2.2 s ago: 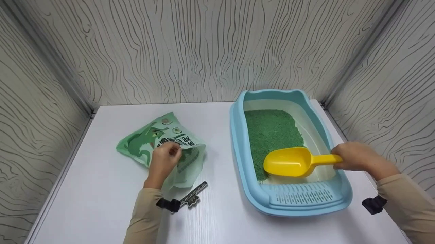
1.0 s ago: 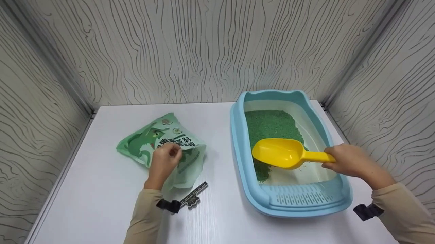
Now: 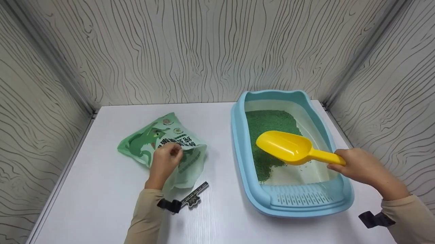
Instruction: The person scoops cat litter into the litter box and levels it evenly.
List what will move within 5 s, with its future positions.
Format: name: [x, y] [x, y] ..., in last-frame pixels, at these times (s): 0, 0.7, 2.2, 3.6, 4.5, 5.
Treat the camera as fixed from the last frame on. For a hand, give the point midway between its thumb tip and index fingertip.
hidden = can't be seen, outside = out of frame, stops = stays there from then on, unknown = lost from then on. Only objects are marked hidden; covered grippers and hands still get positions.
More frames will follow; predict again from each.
yellow plastic scoop: [291, 149] [290, 145] [252, 155] [220, 168] [211, 169] [209, 170]
right hand: [335, 172] [336, 170] [298, 174] [262, 184] [247, 187] [240, 186]

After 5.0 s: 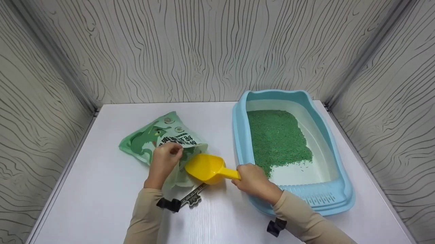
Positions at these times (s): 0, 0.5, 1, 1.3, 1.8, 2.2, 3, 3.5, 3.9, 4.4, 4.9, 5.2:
yellow plastic scoop: [209, 169] [206, 168] [200, 166] [196, 164] [192, 162] [190, 161] [194, 166] [194, 167] [195, 167] [195, 167] [198, 168] [200, 171]
right hand: [241, 186] [235, 185] [227, 183] [220, 180] [211, 179] [208, 180] [213, 192] [214, 192] [214, 192] [216, 193] [220, 198] [224, 201]

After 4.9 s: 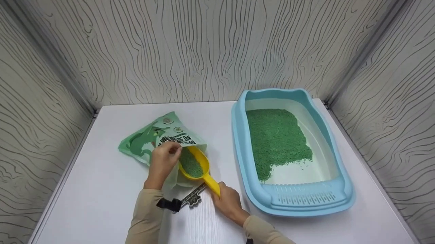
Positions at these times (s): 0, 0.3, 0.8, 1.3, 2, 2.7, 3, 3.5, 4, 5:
yellow plastic scoop: [198, 169] [200, 171] [202, 173] [204, 174] [204, 176] [207, 176] [210, 176] [214, 174] [216, 172] [234, 159]
right hand: [220, 198] [224, 201] [228, 204] [230, 205] [232, 212] [240, 211] [244, 211] [250, 209] [254, 206] [276, 192]

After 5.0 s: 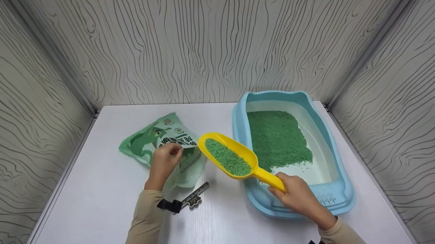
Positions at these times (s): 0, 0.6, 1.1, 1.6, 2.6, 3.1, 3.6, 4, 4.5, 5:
yellow plastic scoop: [235, 161] [251, 155] [270, 152] [280, 152] [295, 158] [299, 162] [301, 164] [302, 166] [305, 168] [308, 167]
right hand: [276, 193] [295, 188] [314, 184] [325, 185] [343, 188] [346, 187] [349, 184] [350, 181] [349, 179] [352, 176]

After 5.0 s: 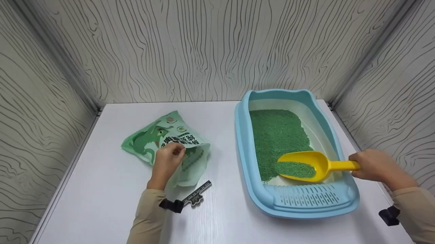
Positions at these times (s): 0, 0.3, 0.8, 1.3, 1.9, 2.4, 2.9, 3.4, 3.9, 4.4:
yellow plastic scoop: [311, 166] [313, 166] [314, 165] [313, 163] [313, 161] [314, 161] [300, 165] [309, 167] [298, 162] [308, 163]
right hand: [356, 176] [358, 175] [361, 175] [362, 173] [362, 171] [363, 172] [348, 178] [356, 178] [345, 176] [353, 178]

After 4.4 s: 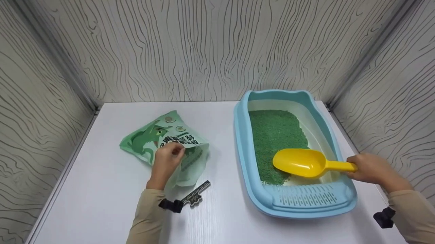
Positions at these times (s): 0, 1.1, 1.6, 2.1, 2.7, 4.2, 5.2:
yellow plastic scoop: [307, 163] [313, 163] [307, 160] [300, 166] [286, 171] [316, 163] [319, 170]
right hand: [351, 179] [361, 174] [353, 175] [344, 178] [327, 182] [343, 183] [349, 187]

